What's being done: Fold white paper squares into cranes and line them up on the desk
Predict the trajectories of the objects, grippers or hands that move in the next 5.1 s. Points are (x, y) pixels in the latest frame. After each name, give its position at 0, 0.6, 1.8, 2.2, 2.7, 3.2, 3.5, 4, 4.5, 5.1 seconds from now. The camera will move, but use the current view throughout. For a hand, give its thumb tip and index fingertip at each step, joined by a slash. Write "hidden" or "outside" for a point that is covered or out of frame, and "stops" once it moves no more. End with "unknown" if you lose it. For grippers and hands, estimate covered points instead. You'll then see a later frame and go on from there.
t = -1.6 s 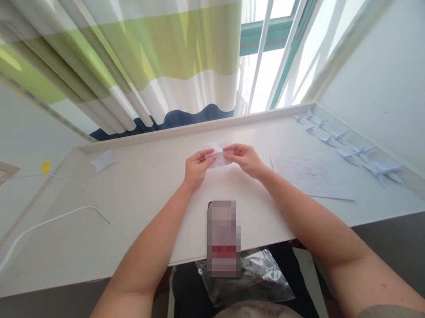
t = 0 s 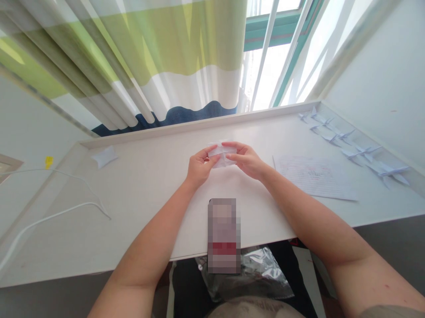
left hand: (221, 156)/(217, 147) (218, 152)/(217, 150) (220, 152)/(218, 151) (221, 153)/(217, 154) (223, 155)/(219, 156) (224, 156)/(218, 152) (222, 155)/(218, 154) (223, 158)/(218, 154) (226, 160)/(223, 153) (228, 162)/(225, 155)

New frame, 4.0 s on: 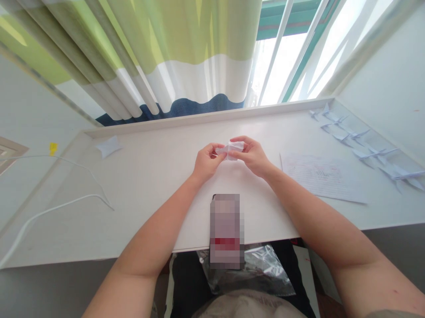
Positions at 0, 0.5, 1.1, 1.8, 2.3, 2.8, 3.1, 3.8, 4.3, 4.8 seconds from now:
small folded white paper: (230, 151) (232, 151) (231, 150) (228, 148) (223, 148) (221, 149) (225, 150) (222, 151) (223, 153) (228, 150)
left hand: (229, 154)/(224, 149) (232, 155)/(229, 148) (234, 157)/(231, 150) (230, 150)/(224, 145) (223, 145)/(220, 141) (224, 144)/(220, 141) (225, 143)/(228, 143) (228, 146)/(227, 147) (228, 145)/(223, 149) (233, 151)/(227, 149)
right hand: (227, 152)/(230, 143) (228, 149)/(231, 144) (227, 148)/(231, 145) (227, 151)/(230, 148) (232, 156)/(225, 147) (229, 151)/(223, 150) (230, 150)/(227, 152) (224, 158)/(224, 157) (225, 152)/(227, 152) (230, 144)/(231, 148)

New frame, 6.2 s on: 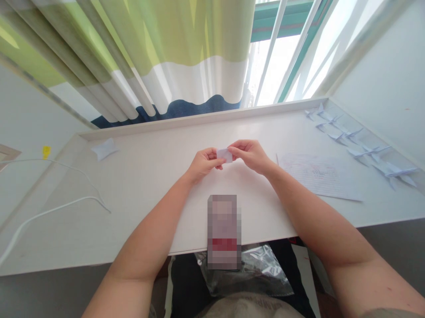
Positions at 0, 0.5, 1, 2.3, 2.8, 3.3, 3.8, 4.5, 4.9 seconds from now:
small folded white paper: (224, 155) (223, 145) (225, 148) (230, 158) (231, 159) (230, 158) (231, 161) (224, 153) (216, 147)
left hand: (229, 160)/(221, 157) (224, 149)/(211, 150) (222, 148)/(218, 151) (232, 155)/(226, 164) (236, 163)/(228, 158) (240, 168)/(231, 158) (234, 160)/(229, 162) (226, 146)/(222, 154) (216, 141)/(213, 149)

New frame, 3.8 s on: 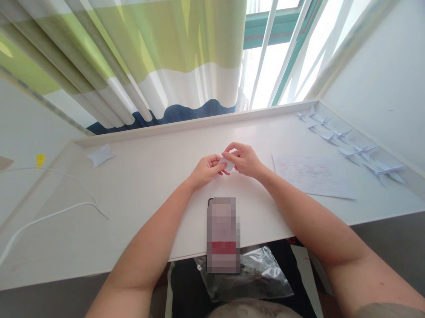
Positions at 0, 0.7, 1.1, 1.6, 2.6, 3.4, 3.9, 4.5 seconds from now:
small folded white paper: (228, 164) (221, 156) (213, 150) (220, 157) (216, 163) (221, 155) (221, 155) (219, 158)
left hand: (231, 163)/(226, 165) (222, 150)/(219, 157) (213, 145)/(210, 153) (220, 155)/(217, 153) (216, 160)/(215, 161) (220, 155)/(215, 155) (223, 154)/(220, 157) (219, 152)/(216, 157)
right hand: (219, 152)/(226, 156) (218, 153)/(225, 156) (224, 155)/(227, 154) (221, 158)/(223, 158) (223, 160)/(222, 162) (221, 149)/(223, 155) (216, 158)/(221, 158) (219, 166)/(217, 154)

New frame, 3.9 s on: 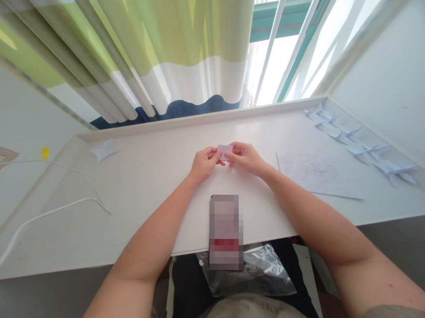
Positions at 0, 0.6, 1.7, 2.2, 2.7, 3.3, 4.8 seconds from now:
small folded white paper: (225, 152) (222, 155) (225, 161) (224, 161) (225, 162) (223, 158) (219, 159)
left hand: (227, 150)/(224, 153) (222, 148)/(219, 153) (223, 162)/(224, 164) (220, 160)/(220, 164) (220, 161)/(220, 164) (218, 158)/(215, 162) (219, 160)/(220, 160)
right hand: (220, 154)/(225, 155) (222, 162)/(220, 151) (228, 163)/(226, 165) (228, 161)/(227, 164) (228, 157)/(227, 162) (226, 158)/(229, 161) (220, 194)/(212, 151)

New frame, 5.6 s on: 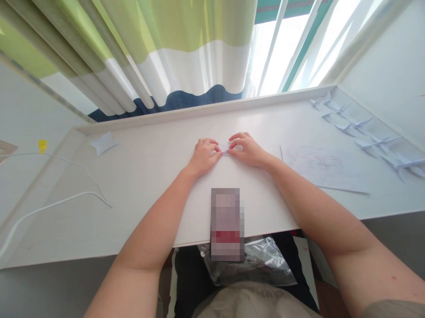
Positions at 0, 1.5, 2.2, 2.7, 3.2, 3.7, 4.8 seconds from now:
left hand: (220, 153)/(220, 156) (221, 150)/(217, 149) (220, 150)/(216, 146) (220, 150)/(220, 146) (217, 150)/(220, 153) (220, 153)/(221, 154) (223, 155)/(226, 152)

